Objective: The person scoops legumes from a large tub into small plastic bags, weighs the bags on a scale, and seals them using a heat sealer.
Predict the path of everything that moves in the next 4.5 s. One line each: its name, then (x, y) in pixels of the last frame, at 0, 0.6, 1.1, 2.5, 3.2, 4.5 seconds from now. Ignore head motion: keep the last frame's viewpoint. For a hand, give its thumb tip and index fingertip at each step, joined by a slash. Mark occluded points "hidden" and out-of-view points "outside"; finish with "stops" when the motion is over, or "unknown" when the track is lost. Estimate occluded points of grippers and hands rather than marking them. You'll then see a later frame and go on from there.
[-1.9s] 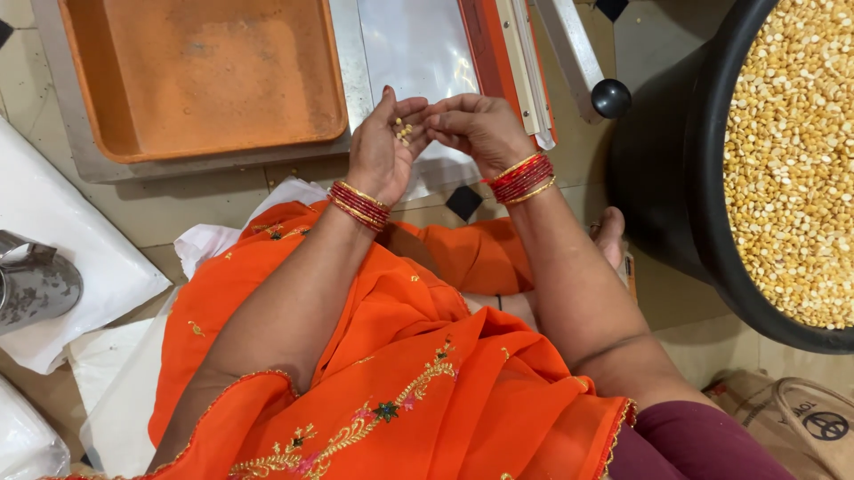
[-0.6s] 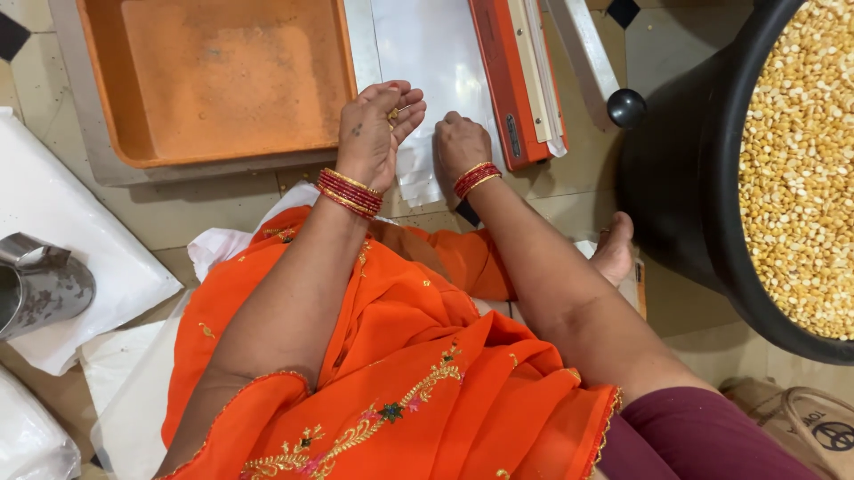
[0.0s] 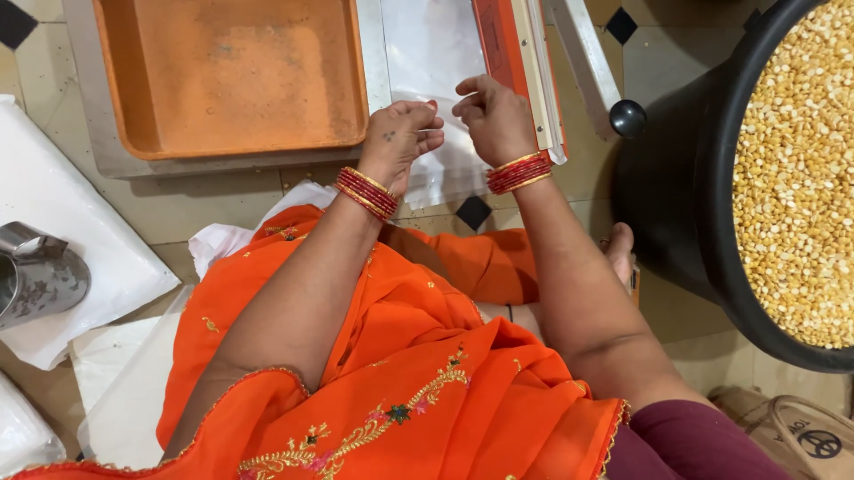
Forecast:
clear plastic bag: (447, 140) (436, 108) (432, 94) (444, 109) (452, 94) (387, 100)
steel scoop mug: (37, 277) (37, 277) (37, 277) (37, 277) (15, 272) outside
left hand: (432, 105)/(433, 110) (426, 99)/(423, 109) (411, 84)/(420, 107) (384, 67)/(370, 45) (49, 279)/(32, 301) (723, 157)/(782, 130)
right hand: (466, 105)/(464, 94) (457, 102)/(466, 97) (457, 87)/(474, 93) (472, 106)/(486, 104) (478, 83)/(494, 86) (404, 135)/(412, 131)

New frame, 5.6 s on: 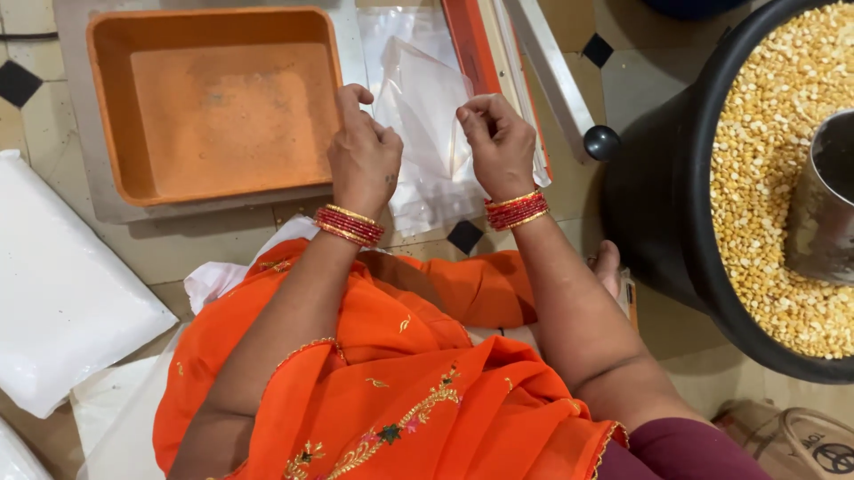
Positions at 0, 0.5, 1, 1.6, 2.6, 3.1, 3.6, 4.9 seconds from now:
clear plastic bag: (420, 113) (421, 123) (419, 127) (428, 134) (442, 173) (460, 169) (465, 172) (471, 165)
steel scoop mug: (825, 197) (825, 197) (825, 197) (825, 197) (825, 197) (825, 197) outside outside
left hand: (388, 128)/(372, 100) (385, 158)/(397, 104) (375, 138)/(390, 114) (384, 147)/(386, 79) (400, 156)/(426, 109) (415, 158)/(444, 110) (421, 161)/(448, 109) (429, 160)/(456, 103)
right hand: (460, 112)/(464, 115) (460, 108)/(466, 112) (459, 109)/(466, 113) (455, 110)/(462, 111) (788, 211)/(819, 201) outside outside outside

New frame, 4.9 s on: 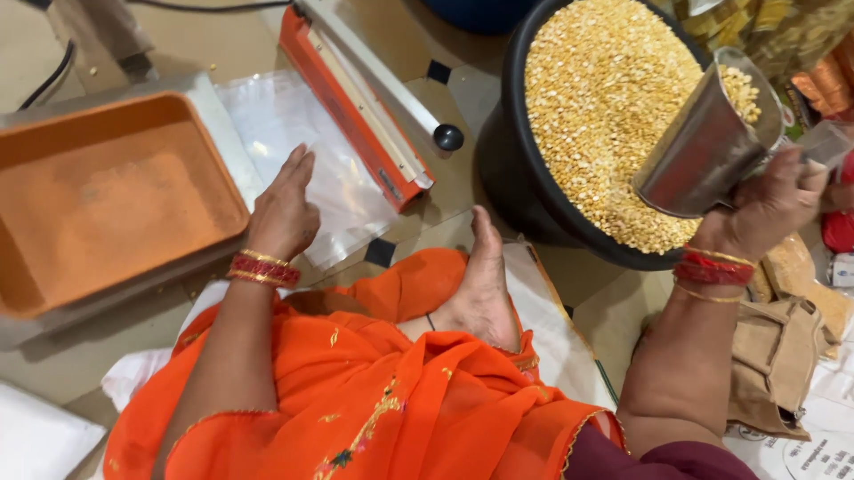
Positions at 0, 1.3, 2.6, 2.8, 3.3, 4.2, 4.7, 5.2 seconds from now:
clear plastic bag: (340, 200) (346, 191) (349, 181) (345, 182) (318, 188) (297, 209) (86, 100) (173, 166)
steel scoop mug: (707, 140) (621, 180) (591, 166) (451, 191) (342, 184) (631, 180) (629, 174) (620, 174)
left hand: (300, 207)/(308, 154) (325, 206)/(332, 156) (326, 192)/(335, 141) (324, 194)/(332, 148) (314, 203)/(318, 154) (261, 200)/(242, 132) (84, 86)/outside (253, 205)/(163, 160)
right hand: (792, 151)/(778, 175) (627, 157)/(667, 146) (671, 145)/(682, 167) (485, 176)/(501, 162) (319, 208)/(334, 162) (618, 160)/(646, 156) (614, 155)/(634, 159) (609, 155)/(630, 155)

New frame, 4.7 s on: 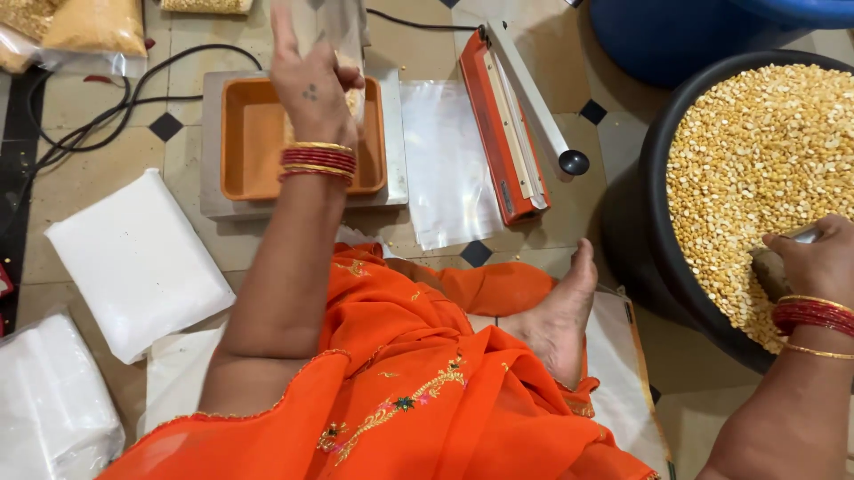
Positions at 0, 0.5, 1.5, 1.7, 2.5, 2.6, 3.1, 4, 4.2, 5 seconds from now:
clear plastic bag: (334, 73) (362, 129) (374, 119) (371, 121) (325, 109) (326, 110) (332, 108) (405, 177) (429, 158) (413, 174)
steel scoop mug: (781, 267) (768, 263) (773, 265) (752, 276) stops
left hand: (337, 64)/(290, 4) (399, 173)/(357, 124) (366, 150)/(373, 122) (365, 155)/(366, 128) (370, 144)/(350, 136) (371, 144)/(357, 143) (365, 152)/(357, 152) (411, 176)/(373, 180) (423, 185)/(392, 189) (428, 180)/(397, 183)
right hand: (767, 241)/(793, 253) (759, 238)/(789, 246) (760, 242)/(798, 254) (769, 237)/(820, 232) (409, 185)/(415, 179) (414, 178)/(420, 174) (415, 177)/(420, 175) (430, 148)/(398, 176) (495, 131)/(427, 163) (445, 188)/(421, 179)

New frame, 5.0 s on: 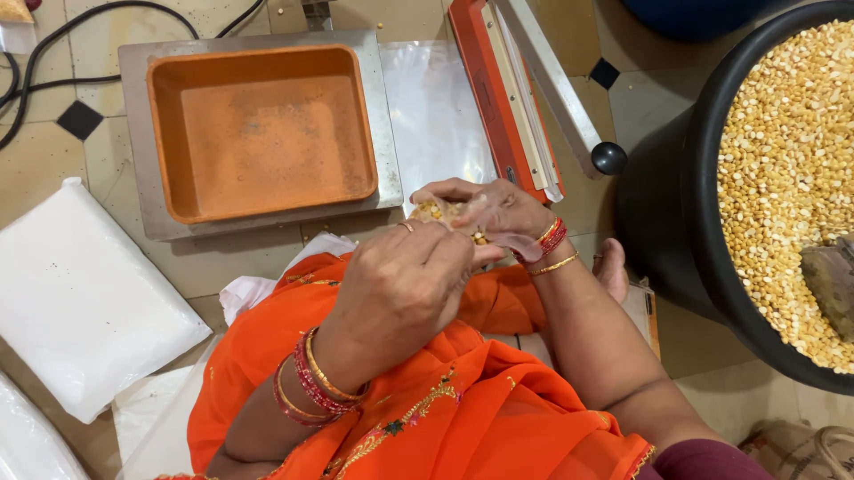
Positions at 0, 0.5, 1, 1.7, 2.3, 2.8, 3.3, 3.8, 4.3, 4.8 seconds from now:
clear plastic bag: (460, 227) (487, 193) (453, 191) (451, 176) (450, 179) (446, 172) (445, 167) (444, 173) (446, 174) (442, 181)
left hand: (489, 257)/(450, 263) (493, 235)/(458, 245) (444, 173)/(424, 181) (434, 156)/(413, 125) (427, 164)/(431, 161) (403, 139)/(401, 141) (393, 129)/(398, 141) (385, 124)/(392, 137) (385, 123)/(391, 140) (389, 129)/(392, 144)
right hand: (494, 227)/(463, 215) (530, 140)/(510, 166) (502, 139)/(490, 152) (488, 140)/(489, 162) (477, 159)/(477, 162) (494, 142)/(496, 158) (497, 142)/(498, 154) (495, 141)/(492, 150) (497, 142)/(494, 156) (471, 166)/(482, 171)

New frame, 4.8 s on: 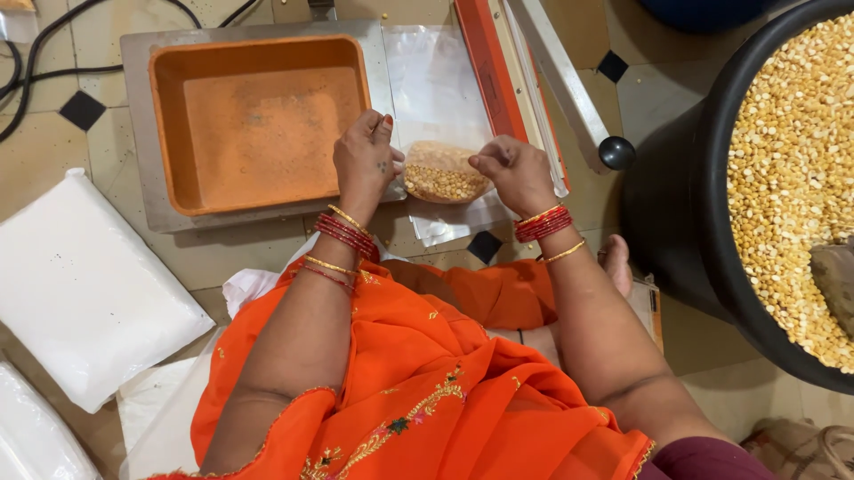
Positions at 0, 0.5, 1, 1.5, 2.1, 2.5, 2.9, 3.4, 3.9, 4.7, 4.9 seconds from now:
clear plastic bag: (444, 169) (443, 171) (428, 171) (427, 174) (474, 139) (477, 139) (479, 142) (479, 138) stops
left hand: (391, 115)/(394, 131) (395, 114)/(396, 132) (394, 114)/(394, 133) (395, 117)/(393, 138) (418, 127)/(407, 122) (425, 142)/(415, 136) (439, 138)/(446, 155) (441, 134)/(456, 147) (442, 131)/(456, 140) (455, 130)/(467, 129) (456, 129)/(465, 128)
right hand: (474, 154)/(485, 160) (479, 159)/(493, 168) (431, 171)/(452, 102) (427, 181)/(452, 155) (489, 125)/(502, 126) (512, 113)/(519, 117) (509, 119)/(517, 123) (508, 116)/(515, 122) (517, 113)/(520, 129) (528, 110)/(522, 118) (537, 106)/(527, 117)

